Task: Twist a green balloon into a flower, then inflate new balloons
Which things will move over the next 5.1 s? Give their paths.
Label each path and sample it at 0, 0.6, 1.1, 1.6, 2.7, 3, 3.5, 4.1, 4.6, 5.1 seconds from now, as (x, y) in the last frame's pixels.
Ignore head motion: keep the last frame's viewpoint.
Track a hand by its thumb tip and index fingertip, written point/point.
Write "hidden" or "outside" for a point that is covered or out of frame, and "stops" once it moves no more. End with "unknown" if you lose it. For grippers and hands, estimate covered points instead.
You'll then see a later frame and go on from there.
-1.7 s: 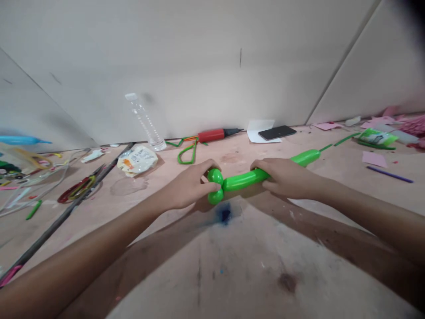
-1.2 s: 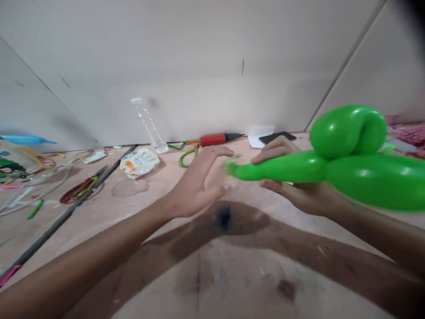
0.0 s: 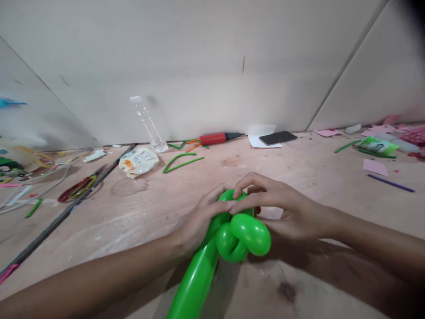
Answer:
long green twisted balloon: (209, 251) (213, 254) (205, 255) (199, 252) (200, 260) (190, 241) (190, 221) (187, 241) (244, 203) (225, 195)
left hand: (237, 205)/(239, 198) (254, 226)/(254, 216) (252, 236)/(255, 209) (251, 239)/(251, 223) (256, 253)/(252, 238) (254, 237)/(244, 224) (244, 204)/(249, 200) (251, 214)/(231, 199) (237, 211)/(230, 201) (197, 197)/(196, 191)
right hand: (252, 221)/(229, 216) (257, 218)/(240, 210) (258, 220)/(240, 207) (256, 228)/(240, 228) (254, 225)/(252, 226) (254, 221)/(260, 218) (267, 218)/(270, 226) (256, 211)/(260, 205) (257, 214)/(253, 206) (261, 194)/(264, 201)

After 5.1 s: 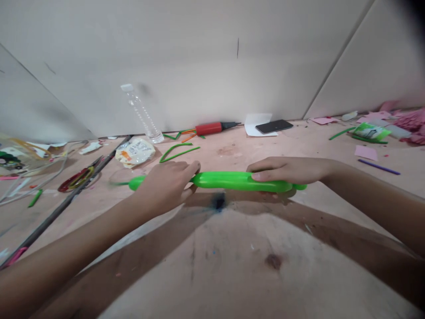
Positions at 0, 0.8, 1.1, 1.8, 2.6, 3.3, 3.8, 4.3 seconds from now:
long green twisted balloon: (219, 181) (220, 189) (208, 196) (221, 195) (214, 194) (224, 197) (212, 196) (215, 189)
left hand: (193, 184)/(192, 178) (150, 181)/(144, 182) (201, 210)/(201, 189) (215, 201)/(215, 192) (217, 201)/(210, 191) (216, 200)/(212, 200) (216, 199)/(203, 192) (210, 194)/(200, 184)
right hand: (252, 178)/(256, 186) (255, 186)/(257, 197) (250, 189)/(247, 199) (233, 210)/(239, 201) (246, 174)/(244, 192) (249, 208)/(243, 198) (274, 210)/(247, 189) (266, 193)/(267, 189)

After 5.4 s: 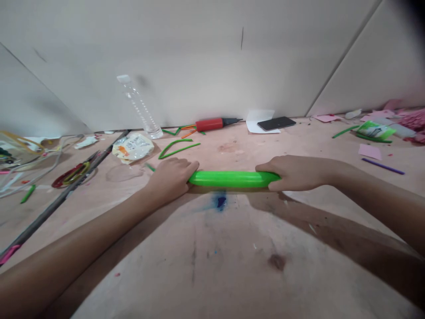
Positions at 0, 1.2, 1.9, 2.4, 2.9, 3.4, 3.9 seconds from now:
long green twisted balloon: (222, 179) (228, 196) (232, 202) (230, 198) (187, 238) (210, 230) (200, 234)
left hand: (189, 176)/(190, 175) (228, 203)/(223, 192) (224, 204)/(223, 200) (229, 204)/(223, 194) (247, 197)/(237, 192) (245, 187)/(255, 187) (242, 193)/(247, 184)
right hand: (273, 184)/(272, 181) (233, 206)/(237, 198) (234, 208)/(242, 209) (234, 209)/(242, 202) (256, 187)/(254, 188) (257, 170)/(249, 163) (250, 176)/(250, 176)

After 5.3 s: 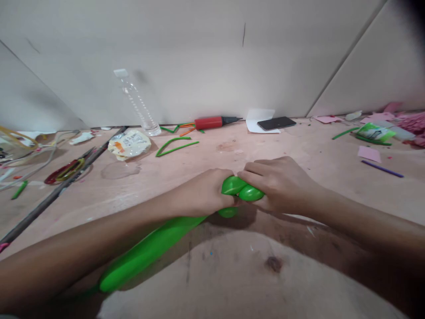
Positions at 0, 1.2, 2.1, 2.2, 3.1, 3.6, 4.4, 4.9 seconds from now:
long green twisted balloon: (183, 226) (246, 187) (188, 211) (174, 216) (179, 219) (210, 199) (216, 216) (211, 208)
left hand: (235, 202)/(238, 197) (228, 194)/(239, 178) (240, 188)/(238, 178) (239, 192)/(238, 184) (243, 189)/(240, 179) (204, 209)/(213, 197) (204, 220)/(209, 210) (199, 214)/(196, 205)
right hand: (248, 191)/(245, 187) (242, 176)/(237, 177) (254, 178)/(248, 177) (256, 176)/(249, 175) (253, 183)/(241, 172) (258, 202)/(236, 186) (240, 224)/(240, 219) (224, 217)/(232, 208)

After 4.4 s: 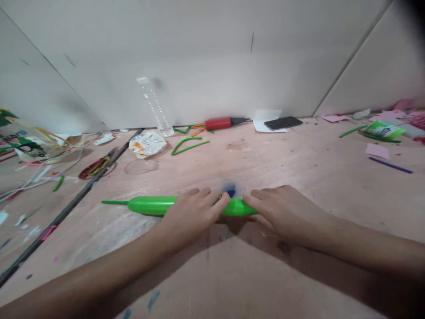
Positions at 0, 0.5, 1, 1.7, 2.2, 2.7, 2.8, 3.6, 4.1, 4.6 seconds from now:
long green twisted balloon: (229, 207) (225, 200) (227, 188) (224, 198) (229, 194) (209, 224) (192, 243) (225, 239) (223, 244) (205, 246)
left hand: (218, 211)/(223, 201) (214, 206)/(210, 198) (200, 186)/(206, 175) (211, 201)/(210, 193) (212, 201)/(210, 191) (231, 245)/(193, 240) (244, 229)/(209, 237) (255, 208)/(264, 199) (265, 201)/(259, 197) (264, 230)/(263, 217)
right hand: (252, 215)/(251, 210) (237, 207)/(244, 200) (241, 194)/(242, 187) (244, 205)/(247, 207) (246, 208)/(251, 196) (270, 182)/(266, 172) (269, 190)/(265, 182) (267, 184)/(259, 173) (257, 185)/(249, 172) (268, 203)/(241, 195)

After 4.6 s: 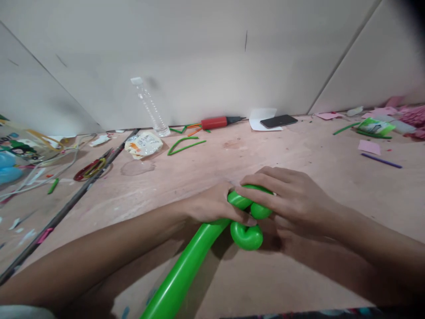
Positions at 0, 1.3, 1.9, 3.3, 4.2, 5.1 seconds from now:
long green twisted balloon: (201, 245) (186, 249) (191, 253) (191, 253) (238, 207) (196, 239)
left hand: (258, 227)/(257, 214) (265, 218)/(252, 202) (268, 219)/(252, 211) (249, 226)/(255, 221) (240, 208)/(234, 209) (251, 219)/(253, 212)
right hand: (262, 201)/(236, 193) (265, 200)/(238, 184) (265, 208)/(236, 188) (266, 202)/(245, 193) (255, 210)/(270, 214) (270, 197)/(248, 175)

